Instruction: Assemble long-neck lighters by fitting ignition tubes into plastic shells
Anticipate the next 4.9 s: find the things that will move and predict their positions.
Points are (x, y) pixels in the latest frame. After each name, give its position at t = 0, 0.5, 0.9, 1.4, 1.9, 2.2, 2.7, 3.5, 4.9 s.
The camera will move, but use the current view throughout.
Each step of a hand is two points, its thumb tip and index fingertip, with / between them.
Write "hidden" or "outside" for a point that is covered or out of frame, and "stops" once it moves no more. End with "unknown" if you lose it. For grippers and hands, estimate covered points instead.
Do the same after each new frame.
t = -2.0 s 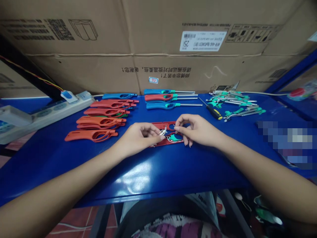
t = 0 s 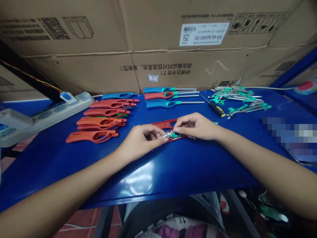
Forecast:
metal ignition tube with green fittings: (178, 136) (178, 135) (178, 136) (177, 136) (176, 136) (178, 135) (177, 137) (178, 136) (213, 124)
right hand: (173, 132)/(175, 133) (174, 134)/(174, 133) (172, 134)/(174, 134) (172, 133)/(173, 135) (170, 133)/(172, 135) (172, 131)/(173, 134) (171, 133)/(172, 134) (171, 131)/(173, 133) (176, 139)/(165, 139)

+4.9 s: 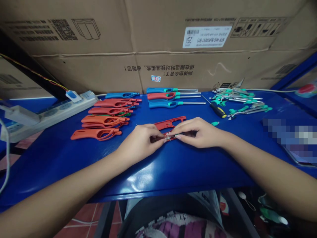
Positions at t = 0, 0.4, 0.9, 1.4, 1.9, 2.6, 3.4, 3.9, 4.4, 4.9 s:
metal ignition tube with green fittings: (214, 124) (214, 124) (213, 124) (214, 124) (215, 126) (215, 126) (213, 125) (175, 135) stops
left hand: (166, 140)/(168, 139) (165, 140)/(167, 140) (164, 140)/(164, 140) (163, 139)/(163, 139) (163, 140)/(163, 140) (164, 140)/(164, 140) (163, 141)/(163, 141) (163, 141)/(166, 141) (162, 140)/(165, 140) (160, 135)/(163, 134)
right hand: (178, 138)/(167, 138) (180, 141)/(169, 141) (180, 144)/(168, 142) (180, 141)/(168, 139) (180, 142)/(169, 140) (180, 142)/(168, 140) (178, 144)/(169, 140) (179, 137)/(172, 134) (178, 139)/(174, 136) (178, 141)/(171, 137)

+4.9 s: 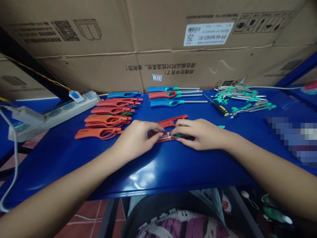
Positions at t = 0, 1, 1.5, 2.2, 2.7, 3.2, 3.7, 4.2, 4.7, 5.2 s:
red lighter shell base half: (166, 138) (167, 138) (168, 138) (171, 138) (173, 137) (173, 137) (173, 137) (175, 139) (173, 139) (173, 139)
red lighter shell cover half: (167, 123) (167, 123) (167, 123) (167, 123) (167, 123) (167, 123) (167, 123) (171, 122) (171, 126) (172, 135)
metal ignition tube with green fittings: (178, 136) (179, 135) (178, 135) (179, 135) (180, 134) (180, 134) (180, 134) (199, 135) (199, 135) (195, 133)
left hand: (162, 134)/(165, 133) (163, 139)/(167, 137) (163, 139)/(166, 137) (167, 141)/(174, 139) (168, 141)/(179, 139) (167, 141)/(180, 139) (167, 141)/(179, 139) (170, 141)/(179, 137) (166, 132)/(168, 123) (169, 141)/(170, 133)
right hand: (179, 139)/(172, 136) (180, 139)/(173, 135) (180, 139)/(174, 136) (187, 137)/(185, 137) (186, 135)/(184, 138) (187, 135)/(185, 138) (186, 136)/(185, 138) (185, 124)/(183, 124) (181, 118)/(184, 120) (181, 140)/(177, 131)

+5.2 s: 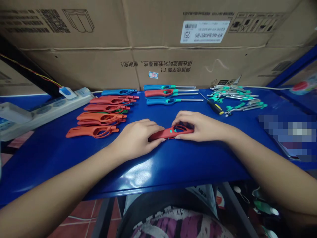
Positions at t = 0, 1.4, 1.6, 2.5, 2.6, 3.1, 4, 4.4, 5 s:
red lighter shell base half: (168, 137) (168, 133) (168, 132) (167, 129) (166, 125) (168, 135) (165, 131) (162, 129) (162, 130)
red lighter shell cover half: (167, 133) (168, 129) (168, 129) (167, 126) (166, 123) (168, 132) (165, 129) (162, 127) (162, 128)
metal ignition tube with green fittings: (191, 131) hidden hidden hidden hidden (214, 122) (182, 127) (193, 118) (193, 121)
left hand: (165, 139)/(166, 131) (167, 136)/(165, 132) (165, 134)/(165, 133) (166, 134)/(163, 127) (164, 132)/(160, 125) (168, 138)/(167, 132) (166, 135)/(165, 129) (164, 133)/(164, 129) (163, 133)/(162, 132)
right hand: (177, 138)/(173, 129) (177, 134)/(181, 132) (176, 133)/(181, 132) (179, 131)/(172, 126) (181, 127)/(175, 123) (173, 133)/(171, 131) (177, 134)/(172, 126) (180, 126)/(175, 124) (178, 127)/(174, 126)

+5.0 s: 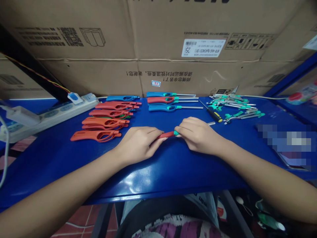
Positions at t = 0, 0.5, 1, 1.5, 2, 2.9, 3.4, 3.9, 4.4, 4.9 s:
red lighter shell base half: (163, 136) (164, 138) (164, 139) (165, 139) (164, 129) (167, 135) (169, 136) (176, 148) (173, 153) (173, 154)
red lighter shell cover half: (163, 134) (164, 136) (164, 137) (166, 137) (163, 126) (167, 133) (170, 133) (176, 145) (173, 150) (174, 151)
metal ignition tube with green fittings: (193, 128) (193, 130) (194, 131) (194, 132) (191, 121) (193, 129) (208, 128) (222, 138) (217, 136) (218, 135)
black and yellow screwdriver: (212, 113) (212, 113) (212, 113) (212, 113) (212, 113) (212, 113) (214, 107) (173, 121) (165, 133) (166, 134)
left hand: (164, 139)/(163, 138) (165, 141)/(164, 141) (165, 141)/(165, 141) (167, 142)/(166, 142) (165, 134)/(161, 125) (160, 138)/(163, 129) (161, 138)/(165, 132) (166, 153)/(174, 142) (168, 157)/(173, 151) (168, 157)/(172, 153)
right hand: (179, 133)/(175, 133) (178, 135)/(174, 135) (179, 135)/(174, 136) (177, 139)/(178, 141) (184, 126)/(181, 124) (188, 128)/(194, 124) (210, 110)/(212, 106) (176, 123)/(172, 119) (165, 138)/(158, 132) (165, 139)/(158, 132)

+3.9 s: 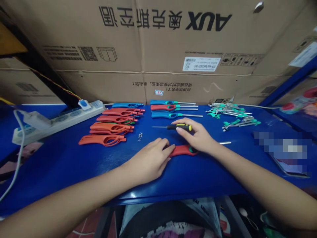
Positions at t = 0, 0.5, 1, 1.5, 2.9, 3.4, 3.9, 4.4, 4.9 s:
red lighter shell base half: (178, 153) (176, 158) (176, 158) (176, 158) (184, 149) stops
red lighter shell cover half: (178, 150) (176, 155) (176, 156) (176, 156) (184, 147) stops
metal ignition tube with green fittings: (220, 143) (216, 142) (217, 141) (215, 141) (207, 143) stops
black and yellow screwdriver: (177, 127) (172, 137) (173, 139) (165, 140) (191, 119) (190, 122) (194, 120) (196, 119) (197, 125)
left hand: (169, 157)/(176, 148) (170, 162)/(175, 156) (170, 161)/(174, 157) (172, 163)/(173, 157) (163, 126)/(169, 128) (167, 128)/(166, 126) (171, 135)/(165, 140) (170, 137)/(169, 132) (171, 148)/(176, 133)
right hand: (178, 129)/(174, 125) (168, 143)/(162, 137) (169, 144)/(162, 138) (169, 144)/(162, 138) (200, 113)/(193, 117) (198, 115)/(191, 119) (202, 112)/(197, 117) (203, 108)/(199, 115) (198, 113)/(197, 120)

